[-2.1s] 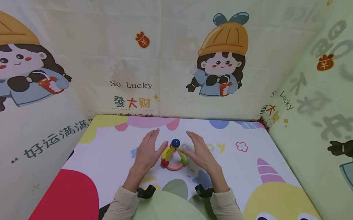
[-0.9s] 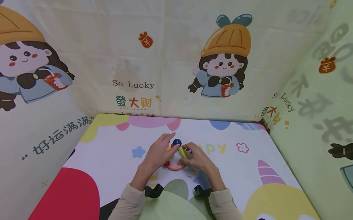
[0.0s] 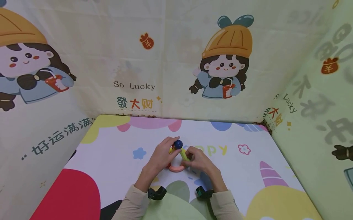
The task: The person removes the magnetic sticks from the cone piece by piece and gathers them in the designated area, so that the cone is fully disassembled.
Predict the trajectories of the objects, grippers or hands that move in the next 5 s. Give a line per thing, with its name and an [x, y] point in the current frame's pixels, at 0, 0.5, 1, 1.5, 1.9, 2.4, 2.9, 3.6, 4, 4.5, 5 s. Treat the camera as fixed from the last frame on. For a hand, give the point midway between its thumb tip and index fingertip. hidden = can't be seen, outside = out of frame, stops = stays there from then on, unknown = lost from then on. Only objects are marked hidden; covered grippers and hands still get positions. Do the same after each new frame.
dark blue magnetic ball: [178, 144] [178, 144] [179, 144] [179, 144] [180, 144] [179, 145] [176, 140] [169, 136] [159, 135] [151, 140] [150, 143]
left hand: [180, 146] [181, 145] [181, 145] [181, 145] [182, 145] [181, 144] [178, 141] [171, 136] [159, 136] [150, 140] [149, 143]

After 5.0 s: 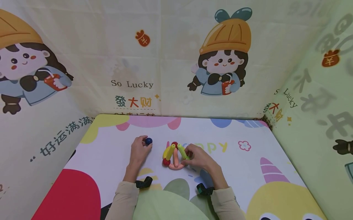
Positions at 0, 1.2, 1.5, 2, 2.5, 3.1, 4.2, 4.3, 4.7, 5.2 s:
light green magnetic stick: [182, 152] [182, 152] [182, 152] [182, 152] [182, 151] [180, 149] [198, 163] [199, 165] [198, 167] [198, 168]
yellow straight magnetic stick: [170, 153] [170, 153] [170, 153] [170, 153] [173, 149] [173, 149] [153, 168] [153, 170] stops
left hand: [148, 141] [149, 139] [153, 136] [171, 140] [178, 148] [176, 149] [150, 170] [149, 171] stops
right hand: [183, 162] [182, 161] [182, 158] [181, 154] [179, 152] [176, 151] [199, 166] [201, 169] [202, 172] [201, 173]

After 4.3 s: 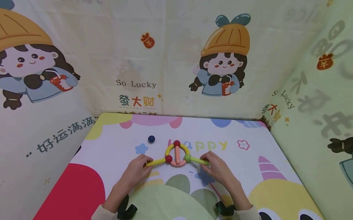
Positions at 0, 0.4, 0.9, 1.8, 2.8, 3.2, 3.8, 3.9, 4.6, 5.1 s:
left hand: [152, 166] [151, 169] [151, 169] [180, 154] [191, 161] stops
right hand: [201, 165] [202, 168] [201, 170] [193, 161] [192, 164] [192, 164] [193, 164] [193, 164] [196, 164] [200, 165]

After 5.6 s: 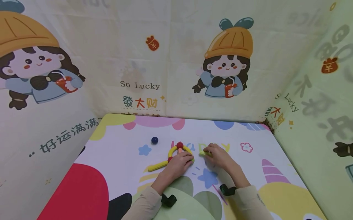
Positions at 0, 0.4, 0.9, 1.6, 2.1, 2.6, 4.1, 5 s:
light green magnetic stick: [205, 153] [205, 144] [205, 137] [206, 134] [210, 135] stops
yellow straight magnetic stick: [158, 166] [158, 166] [158, 166] [158, 166] [158, 166] [158, 166] [166, 165] [167, 165]
left hand: [194, 162] [194, 162] [194, 162] [194, 162] [194, 162] [193, 159] [172, 150] [173, 152]
right hand: [205, 156] [205, 146] [206, 139] [207, 135] [209, 133] [204, 132] [180, 153] [182, 155]

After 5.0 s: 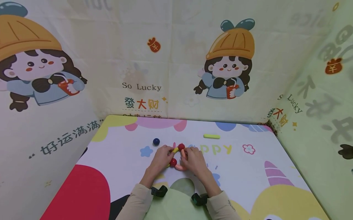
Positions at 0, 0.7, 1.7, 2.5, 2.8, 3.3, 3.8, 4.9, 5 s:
pink straight magnetic stick: [183, 153] [182, 152] hidden hidden [179, 152] [183, 147] [191, 146] [207, 142] [207, 143]
yellow straight magnetic stick: [168, 166] [167, 178] [192, 182] stops
right hand: [183, 156] [181, 156] [177, 157] [177, 158] [178, 157] [182, 153] [190, 149] [205, 143] [205, 144]

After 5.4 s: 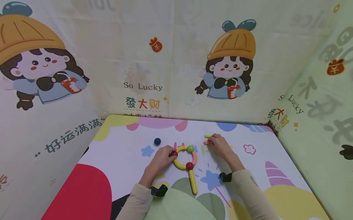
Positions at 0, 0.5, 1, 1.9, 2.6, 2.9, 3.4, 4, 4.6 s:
yellow straight magnetic stick: [193, 182] [193, 182] [193, 182] [193, 182] [193, 182] [193, 182] [193, 183] [195, 169] [197, 162]
left hand: [176, 156] [176, 156] [176, 155] [176, 155] [176, 156] [176, 156] [176, 155] [175, 157] [174, 167]
right hand: [208, 144] [210, 140] [211, 139] [208, 141] [197, 156] [191, 167] [190, 173] [194, 171] [194, 164]

